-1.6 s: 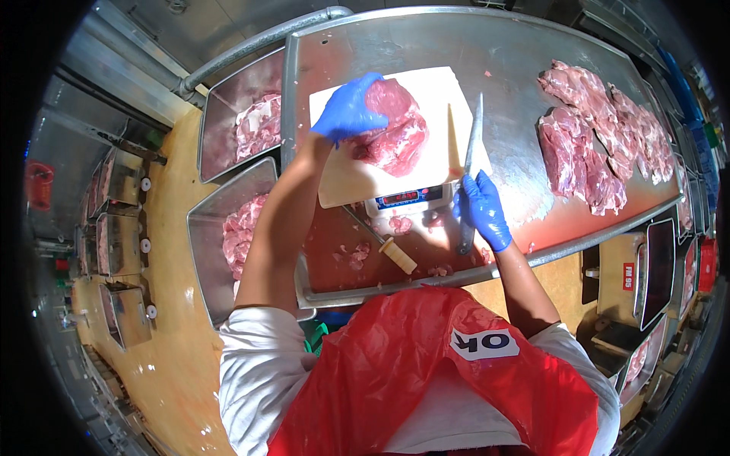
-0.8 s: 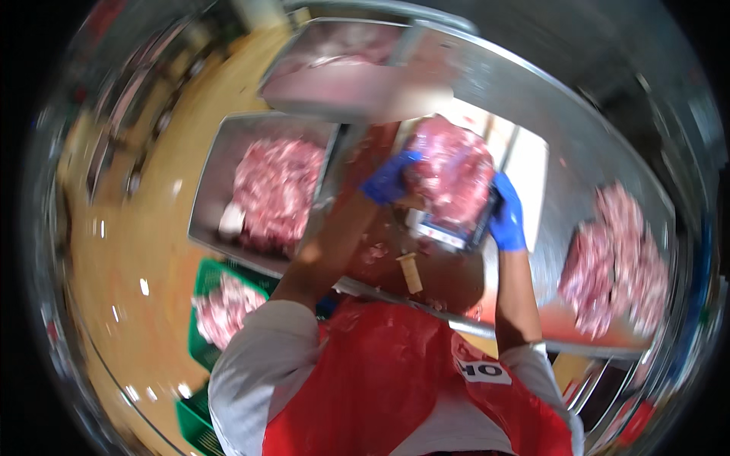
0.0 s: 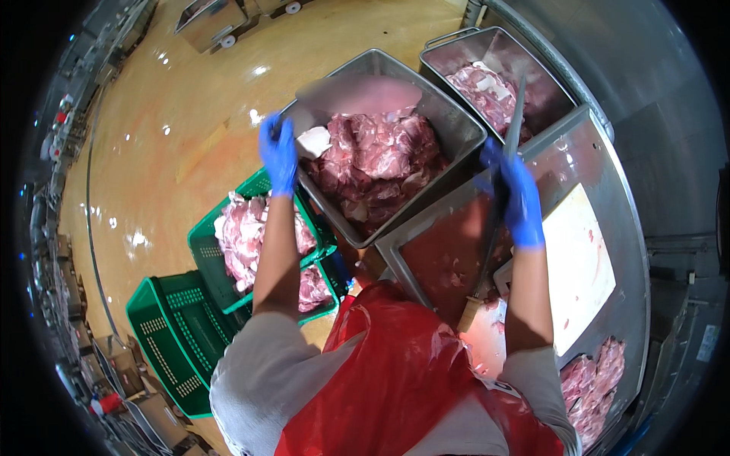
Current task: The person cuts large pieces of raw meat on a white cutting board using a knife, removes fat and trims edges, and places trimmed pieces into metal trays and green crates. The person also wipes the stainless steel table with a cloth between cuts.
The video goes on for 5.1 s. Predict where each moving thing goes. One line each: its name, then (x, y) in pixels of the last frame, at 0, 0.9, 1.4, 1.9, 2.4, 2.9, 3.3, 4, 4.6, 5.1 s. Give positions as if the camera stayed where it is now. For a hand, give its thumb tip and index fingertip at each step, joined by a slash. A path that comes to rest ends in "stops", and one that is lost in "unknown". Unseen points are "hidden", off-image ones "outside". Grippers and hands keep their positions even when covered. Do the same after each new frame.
black-handled knife: (506, 165) outside outside outside (516, 441) (524, 430) (552, 413) (572, 380) (546, 395) (539, 360)
large raw meat slab: (577, 385) (577, 385) (555, 407) (572, 385) (576, 360) (587, 352) (586, 353) (561, 378) (557, 392) (550, 390)
left hand: (295, 120)/(289, 116) (511, 406)/(522, 404) (540, 388)/(551, 394) (556, 389)/(570, 389) (579, 345)/(584, 342) (565, 340)/(584, 324) (571, 343)/(580, 338) (570, 339)/(572, 336) (540, 372)/(541, 364) (553, 362)/(551, 356)
right hand: (510, 160)/(495, 153) outside/(474, 451) outside/(491, 454) outside (512, 441)/(510, 437) (522, 430)/(520, 426) (549, 415)/(547, 412) (568, 387)/(571, 383) (541, 400)/(539, 401) (529, 367)/(530, 363)

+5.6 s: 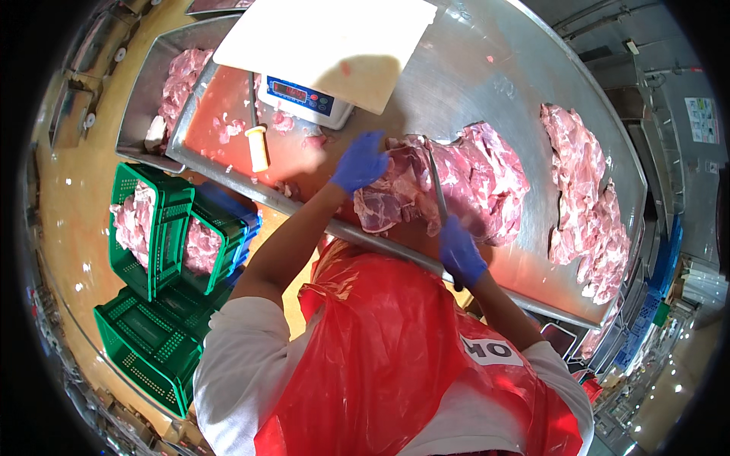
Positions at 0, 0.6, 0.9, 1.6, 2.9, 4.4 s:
black-handled knife: (443, 211) (414, 170) (440, 200) (434, 206) (439, 216) (515, 240)
large raw meat slab: (452, 185) (455, 183) (459, 182) (449, 195) (445, 182) (429, 184)
fatty meat offcut: hidden hidden hidden (385, 207) (386, 190) (103, 176)
left hand: (385, 151)/(381, 136) (406, 154)/(397, 153) (413, 160)/(408, 159) (381, 166)/(374, 169) (409, 165)/(408, 164) unknown
right hand: (445, 235)/(448, 229) (407, 176)/(410, 175) (432, 196)/(435, 187) (446, 225)/(448, 220) (432, 214)/(433, 215) (513, 224)/(510, 231)

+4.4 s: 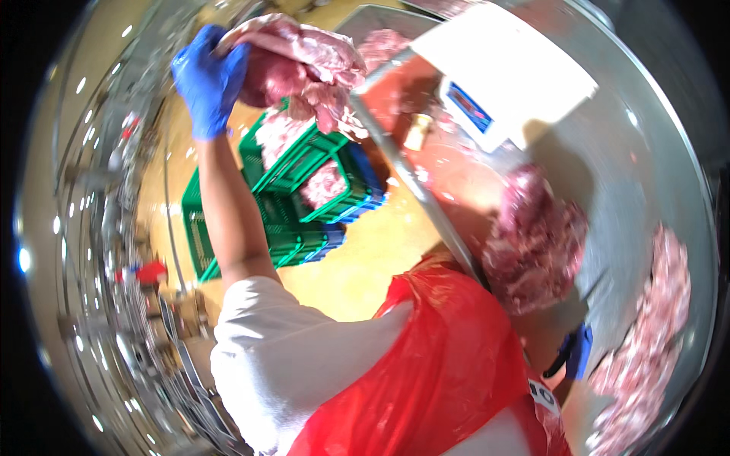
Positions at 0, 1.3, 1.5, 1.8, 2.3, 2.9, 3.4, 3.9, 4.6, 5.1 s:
black-handled knife: (574, 336) (565, 316) (553, 319) (548, 323) (559, 248) (548, 269) (516, 324) (523, 379) (534, 359) (541, 328)
large raw meat slab: (534, 243) (559, 256) (560, 263) (557, 275) (549, 276) (555, 280) (558, 282) (559, 277) (579, 262) (579, 262)
left hand: (237, 44)/(224, 38) (562, 229)/(558, 223) (570, 246)/(569, 241) (556, 254)/(563, 254) (540, 264)/(542, 249) (534, 278)/(543, 254) (523, 275)/(540, 250) (506, 266)/(522, 245) (485, 275)/(502, 253) (479, 249)/(496, 225)
right hand: (581, 319)/(575, 325) (561, 316)/(555, 313) (550, 318)/(540, 320) (544, 322)/(533, 325) (549, 265)/(553, 264) (539, 298)/(542, 291) (508, 331)/(518, 326) (517, 378)/(521, 371) (531, 370)/(532, 362) (542, 337)/(543, 335)

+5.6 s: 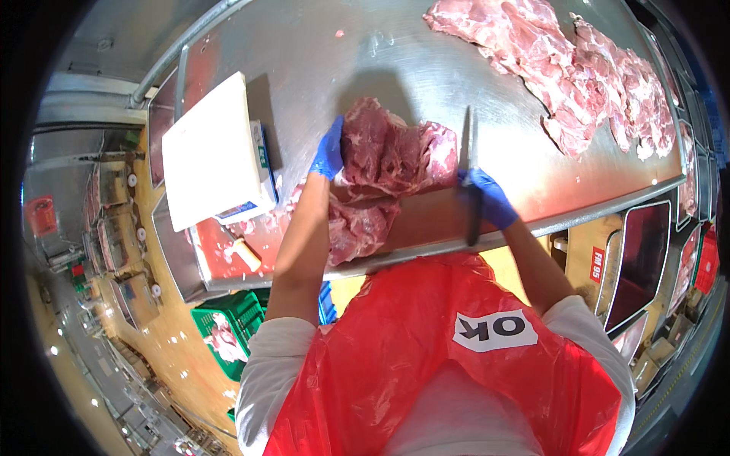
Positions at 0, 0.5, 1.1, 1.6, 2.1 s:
black-handled knife: (472, 177) (466, 179) (477, 194) (483, 194) (473, 177)
large raw meat slab: (394, 150) (412, 179) (446, 214) (449, 174) (464, 149)
left hand: (339, 125)/(351, 122) (375, 163)/(377, 151) (395, 232)/(398, 219) (402, 171)/(400, 142) (432, 149)/(437, 122)
right hand: (471, 170)/(465, 177) (465, 179)/(454, 180) (476, 197)/(470, 206) (484, 194)/(474, 199) (477, 172)/(454, 170)

